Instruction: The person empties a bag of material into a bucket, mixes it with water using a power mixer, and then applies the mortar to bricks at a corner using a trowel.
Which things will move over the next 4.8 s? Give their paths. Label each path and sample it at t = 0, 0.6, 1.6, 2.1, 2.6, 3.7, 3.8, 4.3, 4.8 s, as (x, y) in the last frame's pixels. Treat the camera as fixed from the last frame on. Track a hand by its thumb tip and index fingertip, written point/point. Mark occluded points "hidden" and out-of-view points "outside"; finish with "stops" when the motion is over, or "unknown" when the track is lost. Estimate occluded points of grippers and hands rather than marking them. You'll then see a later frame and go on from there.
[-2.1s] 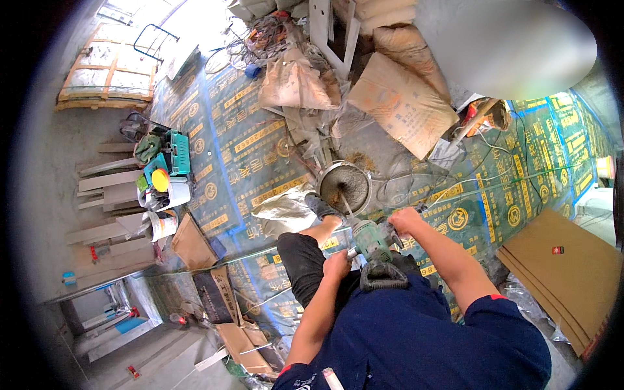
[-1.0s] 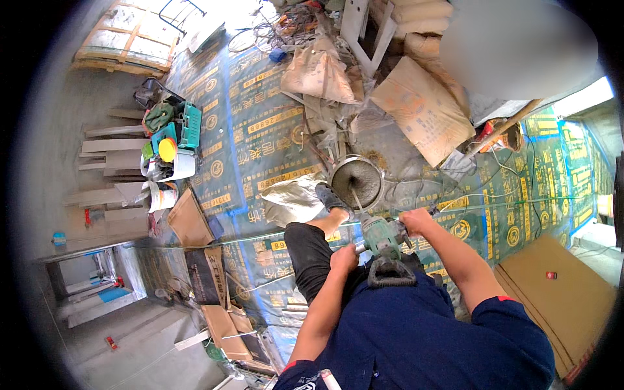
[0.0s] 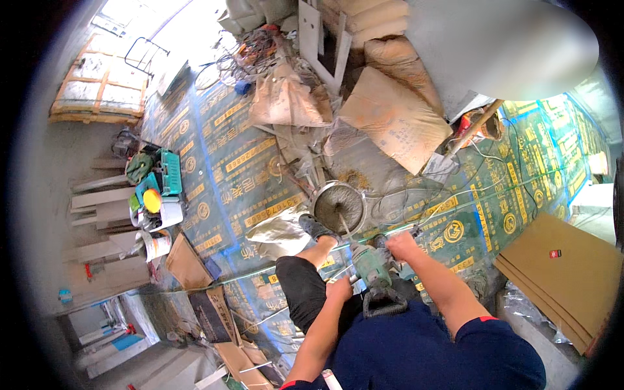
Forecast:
green power mixer: (369, 263) (369, 261) (367, 255) (362, 250) (363, 248) (376, 259) stops
left hand: (351, 287)/(347, 283) (353, 286)/(346, 283) (353, 281)/(346, 276) (356, 278)/(350, 275) (366, 269)/(360, 271) (357, 286)/(355, 283) stops
right hand: (396, 251)/(395, 249) (396, 249)/(394, 248) (401, 241)/(394, 238) (385, 225)/(381, 223) (376, 217)/(373, 216) (408, 251)/(404, 245) (409, 252)/(404, 245) stops

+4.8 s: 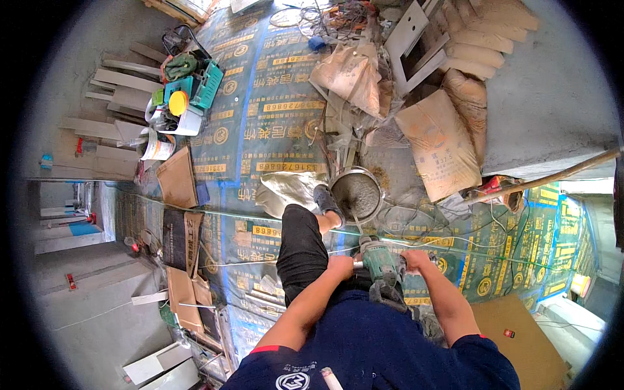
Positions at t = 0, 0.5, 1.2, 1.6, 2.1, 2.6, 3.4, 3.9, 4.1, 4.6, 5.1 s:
green power mixer: (376, 258) (345, 221) (354, 232) (368, 233) (378, 238) (381, 222) (379, 218) (379, 218) (380, 216) (382, 216) (386, 218)
left hand: (349, 270)/(347, 268) (320, 200)/(319, 198) (326, 222)/(327, 220) (336, 231)/(339, 225) (355, 252)/(352, 250) (374, 251)/(368, 249) (376, 246)/(372, 243) (375, 247)/(372, 244) (377, 246)/(372, 244) (385, 246)/(379, 241) (388, 246)/(382, 241)
right hand: (404, 267)/(404, 260) (358, 247)/(366, 245) (383, 252)/(384, 248) (398, 241)/(400, 239) (407, 230)/(407, 226) (398, 197)/(399, 199) (389, 187)/(390, 188) (390, 188)/(391, 190) (389, 185)/(389, 186) stops

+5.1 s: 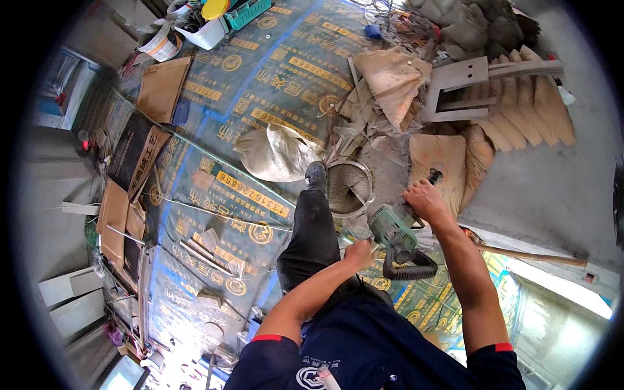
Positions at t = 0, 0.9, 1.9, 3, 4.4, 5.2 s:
green power mixer: (389, 226) (369, 248) (357, 239) (355, 262) (324, 275) (314, 272)
left hand: (377, 253)/(370, 245) (340, 258)/(342, 251) (341, 255)/(330, 253) (331, 265)/(327, 258) (327, 271)/(322, 257) (301, 264)/(299, 257)
right hand: (412, 199)/(410, 199) (397, 254)/(395, 251) (389, 222)/(389, 225) (378, 280)/(379, 268) (318, 298)/(325, 291) (318, 291)/(324, 286)

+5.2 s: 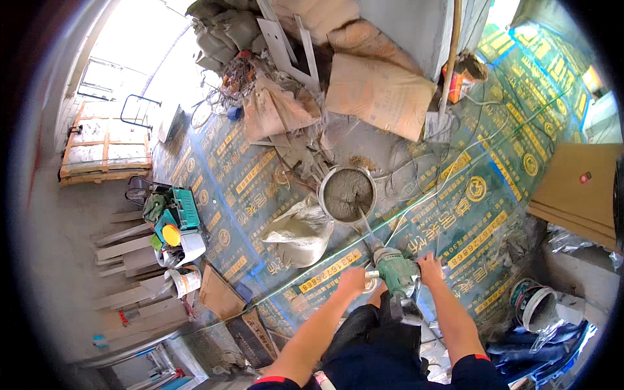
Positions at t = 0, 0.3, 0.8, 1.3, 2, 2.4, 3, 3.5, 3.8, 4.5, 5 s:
green power mixer: (394, 269) (406, 276) (408, 274) stops
wooden-handled shovel: (452, 58) (452, 58) (452, 58) (452, 58) (452, 58) (452, 58) (452, 58) (461, 34) (474, 81) (469, 180) (461, 184)
left hand: (369, 281)/(363, 278) (392, 296)/(385, 290) (377, 287)/(369, 286) (286, 243)/(280, 238) (293, 260)/(296, 256) (278, 272)/(278, 265) (304, 288)/(302, 295) (304, 263)/(306, 271) (292, 306)/(295, 314) (283, 269)/(282, 268) (287, 238)/(286, 232)
right hand: (422, 271)/(419, 263) (434, 264)/(430, 260) (437, 265)/(433, 256) (430, 262)/(432, 253) (301, 255)/(296, 244) (323, 243)/(325, 239) (454, 33)/(450, 22) (462, 25)/(462, 21) (486, 71)/(489, 69) (478, 224)/(483, 219) (445, 284)/(452, 276)

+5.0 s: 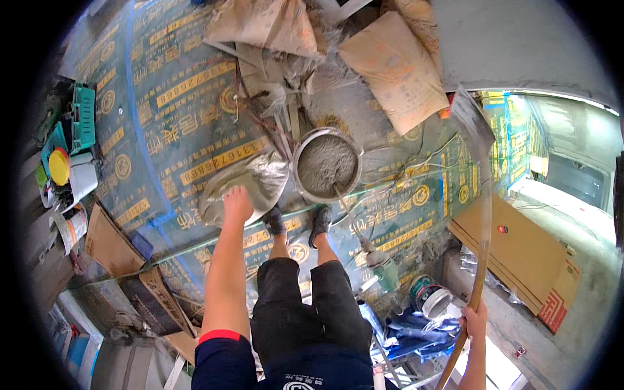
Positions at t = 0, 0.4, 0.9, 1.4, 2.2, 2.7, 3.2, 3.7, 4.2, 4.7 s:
wooden-handled shovel: (485, 239) (372, 241) (330, 240) (322, 252) (306, 255) (300, 252) (303, 260) (310, 254) (304, 232) (305, 244)
white woven sack of sand: (246, 189) (241, 192) (234, 197) (237, 195) (235, 191) (230, 192) (232, 191) (234, 192) (237, 187) (247, 187)
left hand: (246, 202)/(243, 192) (240, 194)/(236, 178) (268, 227)/(269, 223) (254, 222)/(246, 207) (236, 202)/(233, 204) (234, 183)/(234, 192) (239, 192)/(240, 201) (236, 193)/(235, 204) (244, 196)/(240, 208) (244, 200)/(238, 207)
right hand: (466, 310)/(468, 304) (416, 350)/(418, 342) (414, 332)/(417, 319) (391, 333)/(388, 318) (361, 326)/(356, 334) (354, 321)/(359, 333) (355, 311)/(353, 326) (352, 284)/(352, 304) (320, 252)/(328, 260) (326, 274)/(330, 269)

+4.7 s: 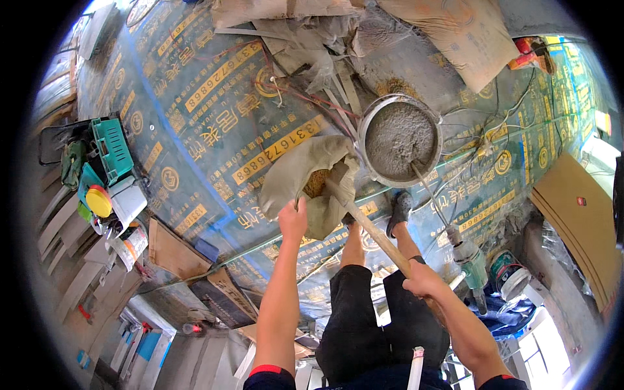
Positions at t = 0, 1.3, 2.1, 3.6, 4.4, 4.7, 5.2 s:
wooden-handled shovel: (382, 243) (407, 251) (477, 243) (585, 165) (523, 9) (499, 17) (499, 17)
left hand: (303, 201)/(298, 209) (304, 250)/(303, 245) (297, 241)/(298, 239) (319, 253)/(310, 256) (378, 233)/(371, 239) (351, 319)/(343, 324) (415, 263)/(409, 257)
right hand: (408, 283)/(412, 274) (455, 310)/(459, 295) (519, 329)/(521, 318) (611, 200)/(612, 188) unknown

